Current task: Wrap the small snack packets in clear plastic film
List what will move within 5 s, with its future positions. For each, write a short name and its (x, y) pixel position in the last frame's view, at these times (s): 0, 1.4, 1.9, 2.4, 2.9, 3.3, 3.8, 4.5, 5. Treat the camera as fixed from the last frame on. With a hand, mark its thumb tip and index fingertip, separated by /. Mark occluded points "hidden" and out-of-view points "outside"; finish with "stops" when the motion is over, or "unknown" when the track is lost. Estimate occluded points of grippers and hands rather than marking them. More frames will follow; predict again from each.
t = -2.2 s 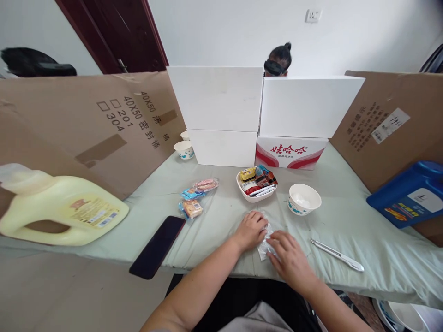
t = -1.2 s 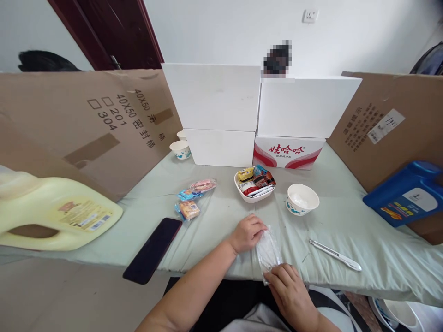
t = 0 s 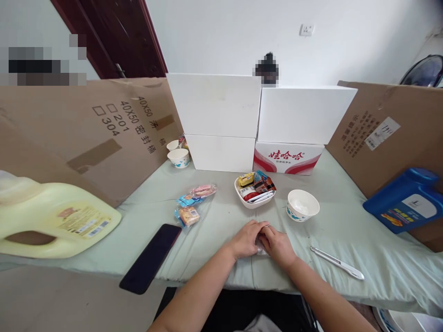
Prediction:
clear plastic film: (261, 244) (265, 251) (284, 229) (301, 209) hidden hidden hidden hidden hidden
clear plastic film: (204, 191) (204, 191) (204, 191) (204, 191) (216, 183) (257, 246) (258, 239) (265, 242) (276, 244)
pink snack packet: (204, 191) (204, 191) (204, 191) (204, 191) (215, 183) (257, 247) (259, 239) (263, 243) (263, 241)
left hand: (260, 246)/(271, 225) (254, 235)/(257, 235) (255, 233)/(258, 234) (244, 228)/(246, 222) (214, 189)/(213, 181) (254, 241)/(256, 233) (248, 239)/(252, 229) (259, 240)/(261, 237) (223, 237)/(222, 230)
right hand: (263, 235)/(260, 234) (271, 252)/(265, 253) (288, 206)/(290, 202) (309, 213)/(307, 211) (315, 256)/(313, 245) (318, 256)/(315, 246) (272, 242)/(262, 236) (272, 252)/(272, 229) (311, 251)/(310, 244)

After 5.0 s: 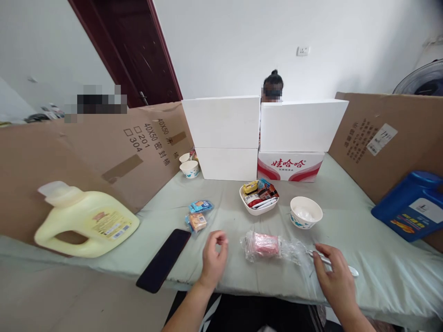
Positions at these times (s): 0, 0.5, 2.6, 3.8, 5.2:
clear plastic film: (278, 248) (260, 243) (261, 233) (254, 262) (261, 262)
pink snack packet: (265, 244) (264, 243) hidden (254, 197) (254, 197)
left hand: (228, 241)/(227, 234) (235, 225)/(234, 228) unknown
right hand: (312, 254)/(312, 248) (281, 246)/(277, 237) (275, 239)/(270, 242) (261, 262)/(264, 236) (296, 301)/(284, 291)

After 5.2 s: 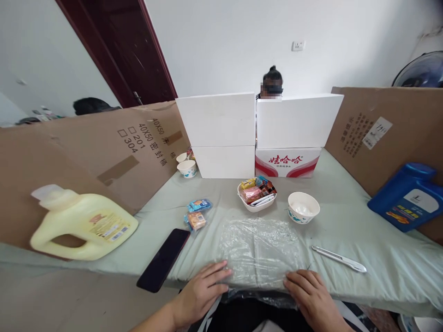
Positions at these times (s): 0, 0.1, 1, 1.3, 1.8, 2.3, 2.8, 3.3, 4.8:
clear plastic film: (260, 258) (258, 263) (254, 251) (255, 251) (261, 254) (260, 255) (252, 254) (258, 259) (252, 243)
left hand: (213, 291)/(229, 293) (217, 285)/(224, 290) (220, 236)/(218, 227) (221, 238)/(222, 228) (262, 264)/(265, 242) (256, 268)/(258, 240) (231, 288)/(237, 261) (217, 276)/(223, 282) (242, 243)/(242, 231)
right hand: (295, 295)/(283, 285) (295, 295)/(288, 290) (290, 245)/(287, 233) (291, 250)/(282, 241) (289, 250)/(286, 244) (263, 265)/(263, 238) (271, 264)/(269, 236) (300, 290)/(292, 287) (259, 264)/(260, 236)

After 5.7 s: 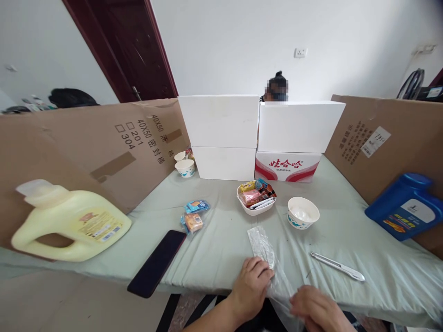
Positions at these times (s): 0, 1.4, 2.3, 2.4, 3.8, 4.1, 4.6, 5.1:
clear plastic film: (267, 263) (265, 252) (263, 253) (263, 254) (262, 247) (262, 245) (264, 249) (261, 241)
left hand: (267, 282)/(276, 275) (261, 241)/(263, 243) (252, 232)/(261, 230) (253, 233)/(261, 231) (252, 247)/(265, 227) (258, 245)/(263, 229) (263, 249)/(264, 249) (257, 244)/(259, 244)

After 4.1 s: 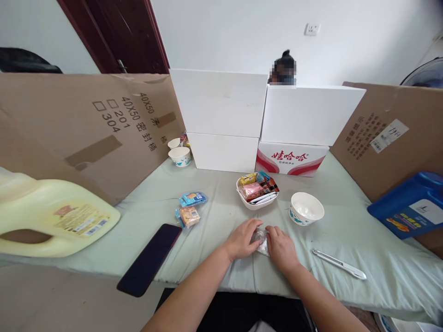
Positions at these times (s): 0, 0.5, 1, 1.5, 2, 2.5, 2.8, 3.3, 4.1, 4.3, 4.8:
clear plastic film: (262, 241) (264, 245) (262, 237) (272, 226) (290, 217) (305, 209) hidden hidden hidden hidden hidden
blue snack packets: (192, 199) (192, 199) (192, 199) (192, 199) (192, 199) (197, 200) (213, 191) (264, 251) (266, 251) (260, 254) (267, 246)
clear plastic film: (192, 199) (192, 199) (192, 199) (192, 199) (192, 199) (197, 200) (213, 192) (265, 250) (267, 251) (262, 253) (274, 246)
left hand: (258, 241)/(264, 225) (264, 246)/(265, 246) (257, 240)/(259, 240) (250, 233)/(254, 234) (253, 235)/(256, 234) (198, 204)/(198, 197) (214, 195)/(215, 190) (253, 234)/(256, 231) (261, 246)/(259, 241) (260, 250)/(262, 244) (235, 228)/(234, 230)
right hand: (270, 234)/(266, 231) (269, 231)/(267, 232) (268, 241)/(263, 241) (280, 231)/(274, 229) (294, 213)/(297, 214) (320, 243)/(317, 236) (319, 260)/(315, 250) (317, 256)/(310, 248) (289, 251)/(287, 240) (266, 252)/(261, 240) (313, 254)/(310, 247)

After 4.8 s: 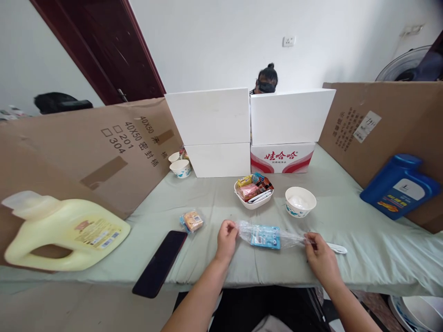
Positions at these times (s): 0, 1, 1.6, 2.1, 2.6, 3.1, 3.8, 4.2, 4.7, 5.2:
blue snack packets: (265, 238) (265, 246) (268, 260) (269, 266) (276, 272) (239, 232) (258, 187) (256, 190) stops
clear plastic film: (270, 237) (266, 241) (274, 239) (274, 239) (274, 239) (274, 239) (274, 239) (271, 253) (261, 258) (259, 253)
left hand: (236, 227)/(234, 229) (236, 268)/(247, 270) (266, 256)/(268, 241) (266, 257)/(267, 246) (270, 290)/(278, 261) (238, 224)/(238, 223) (264, 197)/(260, 184) (258, 243)/(258, 233) (254, 239)/(254, 222) (229, 276)/(233, 259)
right hand: (309, 242)/(307, 236) (294, 265)/(285, 265) (284, 287)/(275, 275) (283, 282)/(279, 275) (284, 282)/(283, 276) (284, 281)/(283, 276) (282, 281)/(282, 273) (284, 284)/(277, 275) (260, 234)/(256, 224) (288, 271)/(279, 248)

